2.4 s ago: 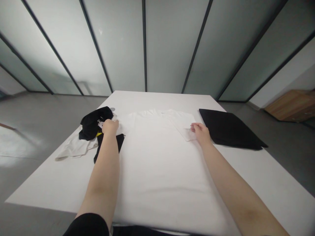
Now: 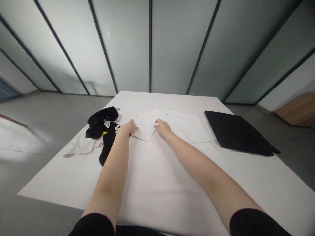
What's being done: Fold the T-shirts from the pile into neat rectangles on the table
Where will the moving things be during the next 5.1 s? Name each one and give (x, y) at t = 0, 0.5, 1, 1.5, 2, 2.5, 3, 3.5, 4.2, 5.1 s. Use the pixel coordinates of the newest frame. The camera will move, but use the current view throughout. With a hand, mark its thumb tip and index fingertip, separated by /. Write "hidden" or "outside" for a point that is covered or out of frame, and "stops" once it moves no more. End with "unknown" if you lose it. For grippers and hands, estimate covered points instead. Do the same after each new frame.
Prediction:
plain white T-shirt: (166, 159) (166, 161) (166, 161) (166, 161) (166, 161) (166, 159) (167, 160) (168, 160) (167, 154) (167, 150)
left hand: (137, 130)/(134, 125) (134, 135)/(134, 134) (136, 129)/(134, 129) (135, 124)/(130, 123) (150, 126)/(149, 120) (148, 119)/(142, 114) (149, 118)/(148, 110) (152, 137)/(145, 129) (153, 128)/(148, 121) (149, 124)/(149, 123)
right hand: (155, 126)/(155, 122) (142, 139)/(142, 138) (144, 136)/(144, 137) (144, 135)/(144, 136) (147, 136)/(151, 128) (144, 139)/(151, 132) (152, 133)/(156, 128) (184, 139)/(188, 131) (184, 133)/(189, 127) (196, 131)/(199, 126)

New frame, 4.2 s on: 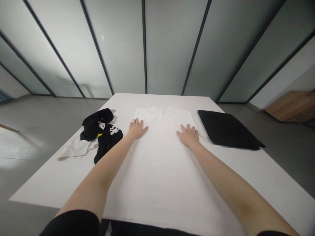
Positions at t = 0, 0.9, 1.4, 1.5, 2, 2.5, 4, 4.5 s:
plain white T-shirt: (161, 152) (161, 149) (161, 149) (161, 149) (161, 149) (162, 145) (160, 137) (159, 136)
left hand: (147, 127)/(142, 121) (143, 124)/(143, 124) (157, 133)/(152, 126) (157, 133)/(153, 128) (150, 139)/(144, 130) (155, 136)/(147, 128) (178, 146)/(173, 136) (179, 148)/(173, 137)
right hand: (177, 132)/(181, 125) (189, 129)/(191, 125) (167, 138)/(170, 131) (168, 138)/(170, 131) (182, 142)/(183, 134) (176, 137)/(178, 130) (198, 146)/(201, 140) (202, 149)/(203, 146)

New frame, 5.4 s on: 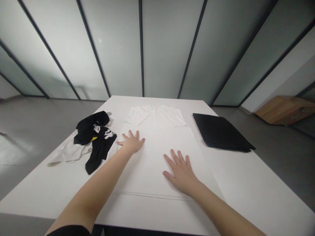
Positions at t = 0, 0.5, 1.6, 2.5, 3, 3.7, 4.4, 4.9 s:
plain white T-shirt: (156, 143) (156, 149) (155, 149) (156, 149) (150, 150) stops
left hand: (143, 138)/(137, 131) (147, 142)/(141, 137) (149, 130)/(144, 126) (154, 129)/(149, 127) (173, 130)/(172, 125) (170, 127)/(171, 124) (164, 126)/(165, 124) (169, 131)/(167, 132)
right hand: (165, 171)/(164, 155) (170, 186)/(168, 170) (195, 151)/(198, 155) (197, 149)/(197, 150) (168, 146)/(165, 142) (164, 156)/(160, 150) (166, 122)/(167, 120) (168, 121)/(170, 120)

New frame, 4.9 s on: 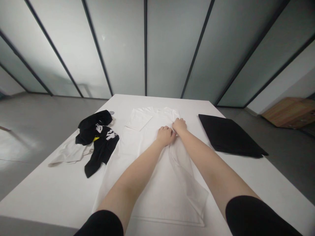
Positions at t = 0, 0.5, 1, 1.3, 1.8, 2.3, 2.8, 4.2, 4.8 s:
left hand: (175, 134)/(172, 134) (175, 135)/(175, 134) (175, 148)/(177, 147) (173, 150)/(171, 145) (168, 136)/(167, 134) (171, 131)/(168, 126) (164, 133)/(165, 125) (178, 139)/(177, 132) (175, 133)/(172, 125)
right hand: (174, 123)/(176, 121) (174, 125)/(175, 124) (170, 118)/(168, 119) (164, 125)/(162, 124) (167, 137)/(168, 137) (182, 194)/(181, 187) outside/(171, 214) (164, 177)/(164, 158) (163, 217)/(153, 192)

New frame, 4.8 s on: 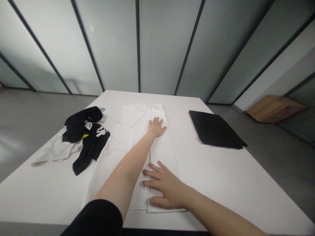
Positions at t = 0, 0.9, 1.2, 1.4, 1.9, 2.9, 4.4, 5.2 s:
plain white T-shirt: (139, 147) (139, 161) (139, 162) (139, 161) (139, 160) (140, 158) (146, 141) (149, 143)
left hand: (165, 128)/(163, 121) (162, 141)/(164, 133) (159, 146)/(161, 135) (162, 149)/(163, 138) (164, 151)/(163, 141) (167, 161)/(162, 146) (161, 138)/(163, 134) (158, 162)/(157, 148)
right hand: (150, 205)/(142, 184) (165, 159)/(158, 159) (162, 145)/(160, 137) (161, 135)/(163, 128) (166, 121)/(171, 117) (161, 125)/(164, 120) (163, 142)/(163, 134) (155, 129)/(160, 123)

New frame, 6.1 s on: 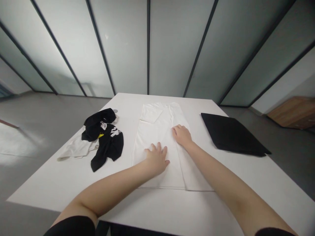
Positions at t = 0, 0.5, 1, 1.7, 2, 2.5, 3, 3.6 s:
plain white T-shirt: (165, 140) (167, 139) (168, 140) (170, 144) (171, 144) (168, 143) (164, 142) (170, 143)
left hand: (170, 161)/(166, 148) (153, 136)/(151, 129) (151, 133)/(148, 133) (142, 122)/(141, 123) (145, 122)/(144, 119) (140, 126)/(141, 122) (138, 120)/(138, 121) (157, 127)/(160, 123)
right hand: (173, 130)/(173, 129) (175, 155)/(180, 144) (185, 153)/(185, 144) (148, 196)/(143, 185) (144, 214)/(148, 200) (155, 205)/(149, 203) (170, 201)/(162, 203) (193, 183)/(188, 173)

